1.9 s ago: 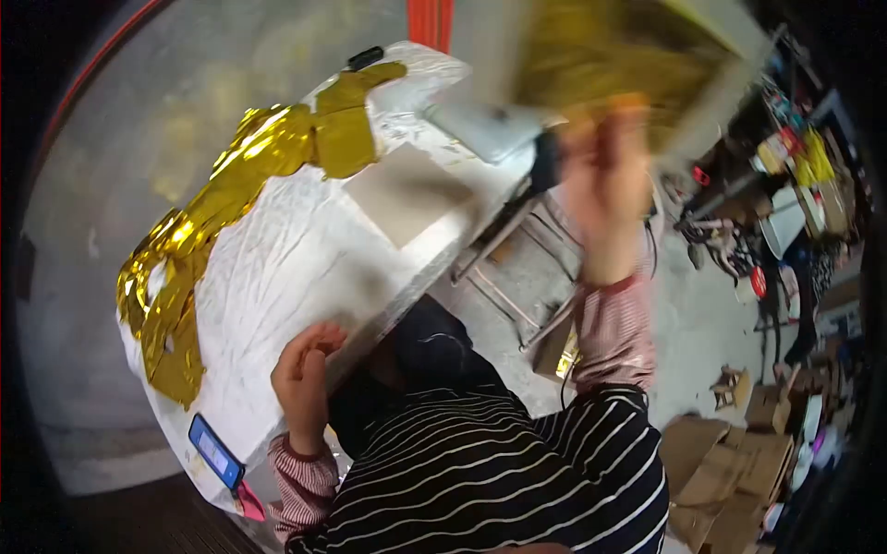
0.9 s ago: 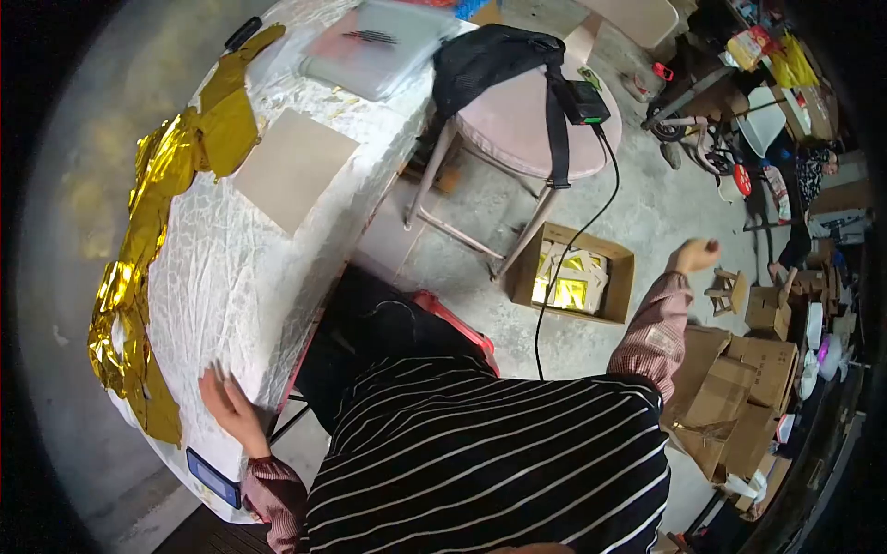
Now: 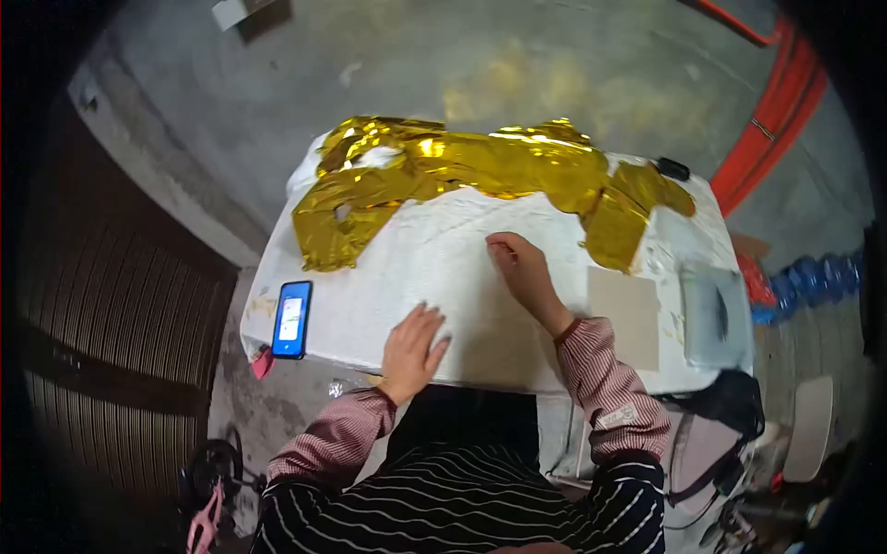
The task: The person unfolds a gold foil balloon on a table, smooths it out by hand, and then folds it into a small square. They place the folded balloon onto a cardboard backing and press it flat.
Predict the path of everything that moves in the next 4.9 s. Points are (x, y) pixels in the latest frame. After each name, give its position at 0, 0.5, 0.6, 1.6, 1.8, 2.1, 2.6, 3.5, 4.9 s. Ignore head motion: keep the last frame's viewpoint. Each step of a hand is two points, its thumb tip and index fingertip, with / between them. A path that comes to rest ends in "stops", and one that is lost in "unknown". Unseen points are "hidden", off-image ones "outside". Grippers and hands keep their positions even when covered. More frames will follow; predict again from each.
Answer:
gold foil letter A balloon: (342, 226) (342, 226) (332, 216) (336, 218) (330, 217) (336, 210) (342, 228) (340, 235) (483, 250)
left hand: (442, 341)/(441, 317) (448, 370)/(449, 348) (438, 369)/(439, 353) (324, 271)/(323, 259) (324, 247)/(321, 242) (332, 238)/(328, 239) (314, 247)/(318, 238) (330, 285)/(336, 281) (419, 257)/(414, 216)
right hand: (491, 247)/(490, 239) (331, 266)/(329, 261) (332, 250)/(331, 252) (360, 218)/(358, 228) (345, 223)/(348, 227) (329, 227)/(338, 226) (336, 221)/(339, 224) (353, 187)/(354, 195) (461, 325)/(456, 313)

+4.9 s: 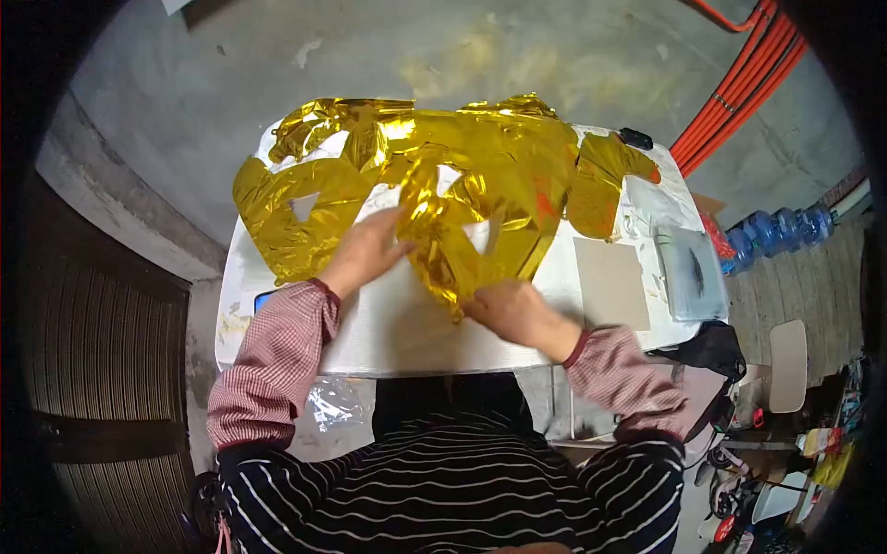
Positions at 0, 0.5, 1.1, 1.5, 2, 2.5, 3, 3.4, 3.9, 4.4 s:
gold foil letter A balloon: (481, 233) (486, 280) (469, 287) (465, 283) (467, 280) (469, 281) (472, 280) (465, 220) stops
left hand: (413, 247)/(401, 202) (449, 300)/(437, 254) (426, 302)/(411, 257) (434, 292)/(421, 251) (436, 292)/(423, 251) (431, 290)/(422, 252) (431, 288)/(421, 250) (567, 219)/(565, 199) (581, 206)/(575, 218) (587, 203)/(581, 213)
right hand: (472, 315)/(466, 303) (504, 316)/(510, 279) (535, 292)/(538, 260) (559, 204)/(561, 191) (564, 204)/(576, 190) (591, 222)/(596, 223) (600, 208)/(608, 202) (603, 204)/(610, 195) (633, 184)/(632, 180) (598, 214)/(598, 213)

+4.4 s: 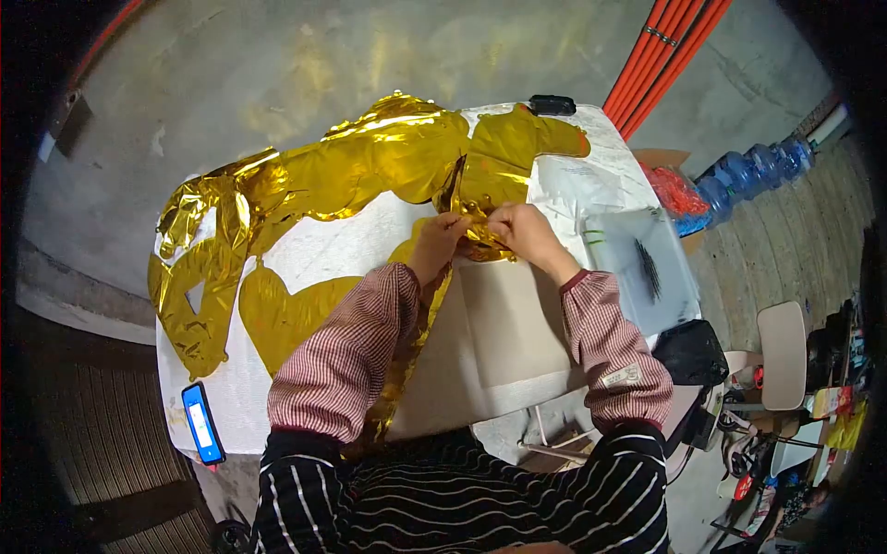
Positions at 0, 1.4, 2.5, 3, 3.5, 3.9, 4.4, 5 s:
gold foil letter Y balloon: (500, 172) (502, 172) (524, 52) (392, 294) (338, 349) (324, 360) (317, 366) (316, 369)
left hand: (470, 219)/(465, 233) (478, 203)/(469, 217) (467, 129)/(492, 147) (364, 235)/(364, 216) (285, 389)/(277, 365) (295, 439)/(293, 423) (337, 458)/(307, 426) (298, 444)/(301, 418)
right hand: (490, 228)/(492, 225) (508, 200)/(511, 179) (543, 36)/(526, 13) (409, 431)/(388, 420) (366, 451)/(339, 434) (347, 454)/(336, 443) stops

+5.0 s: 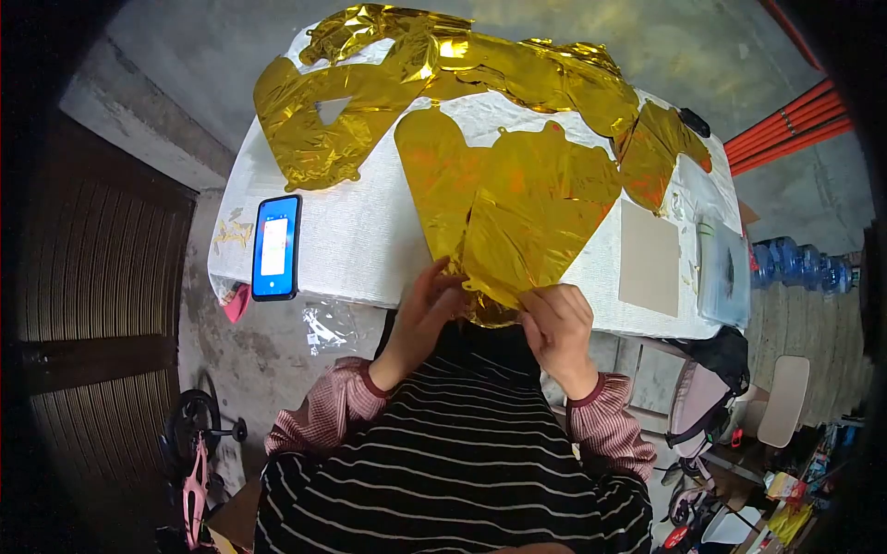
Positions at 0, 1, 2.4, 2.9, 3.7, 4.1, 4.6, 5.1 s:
left hand: (454, 290)/(454, 265) (425, 273)/(431, 250) (481, 226)/(474, 181) (481, 224)/(475, 179) (482, 224)/(474, 182) (481, 217)/(471, 181) (482, 218)/(471, 182) (481, 220)/(478, 184)
right hand: (523, 311)/(524, 298) (506, 332)/(504, 321) (558, 194)/(560, 187) (552, 190)/(554, 183) (558, 182)/(560, 174) (557, 183)/(556, 177) (555, 200)/(558, 184) (532, 287)/(534, 256)

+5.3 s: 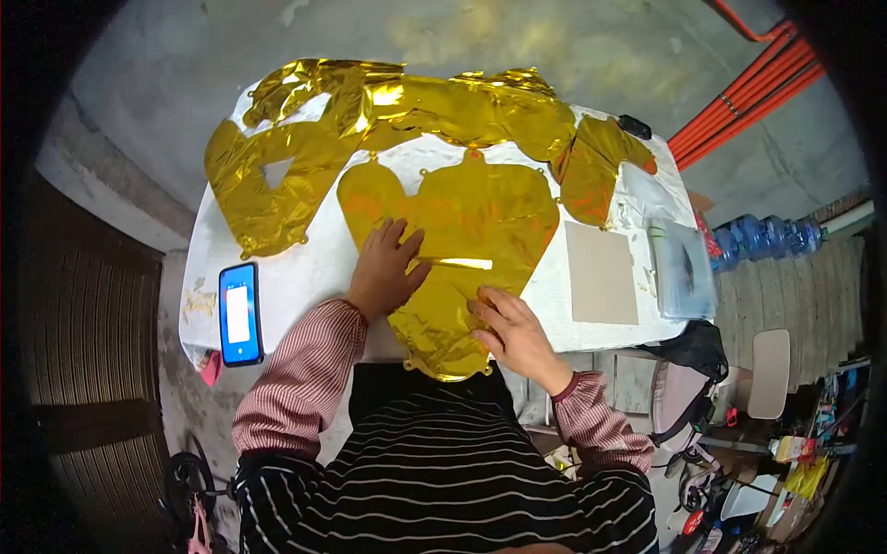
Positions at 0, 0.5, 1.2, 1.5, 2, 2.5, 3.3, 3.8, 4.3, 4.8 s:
gold foil letter Y balloon: (468, 249) (518, 196) stops
gold foil letter balloon: (482, 109) (482, 109) (488, 112) (482, 111) (484, 111) (483, 102) (476, 133) (457, 274) (460, 263) (459, 263)
right hand: (479, 334)/(475, 304) (562, 222)/(569, 208) (473, 132)/(466, 125) (467, 126)/(464, 124) (486, 109)/(484, 118) (493, 99)/(499, 101) (570, 80)/(549, 93) (520, 238)/(507, 250) (496, 230)/(500, 240) (487, 234)/(493, 235)

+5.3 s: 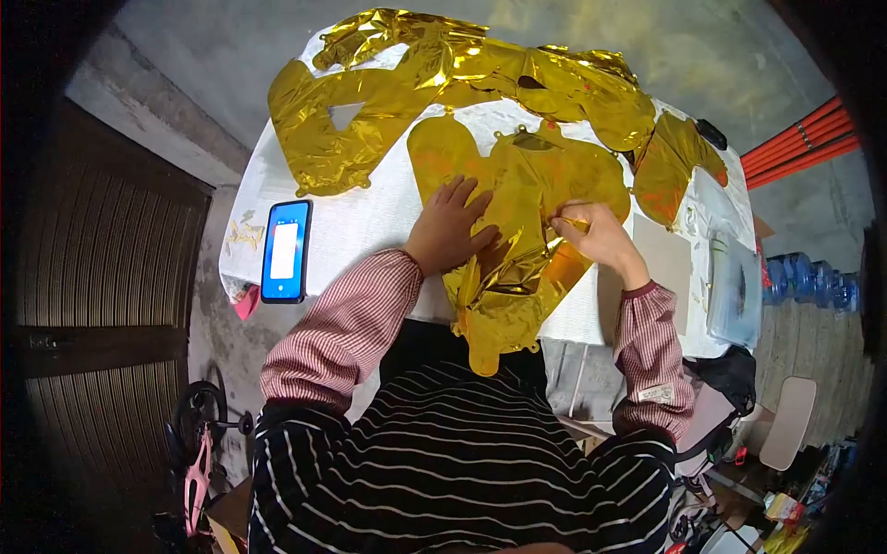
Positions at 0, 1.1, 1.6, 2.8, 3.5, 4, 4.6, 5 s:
right hand: (555, 224)/(559, 226) (593, 255)/(592, 248) (594, 279)/(591, 261) (543, 282)/(551, 249) (540, 286)/(543, 253) (539, 286)/(545, 251) (538, 287)/(545, 251) (533, 282)/(540, 243)

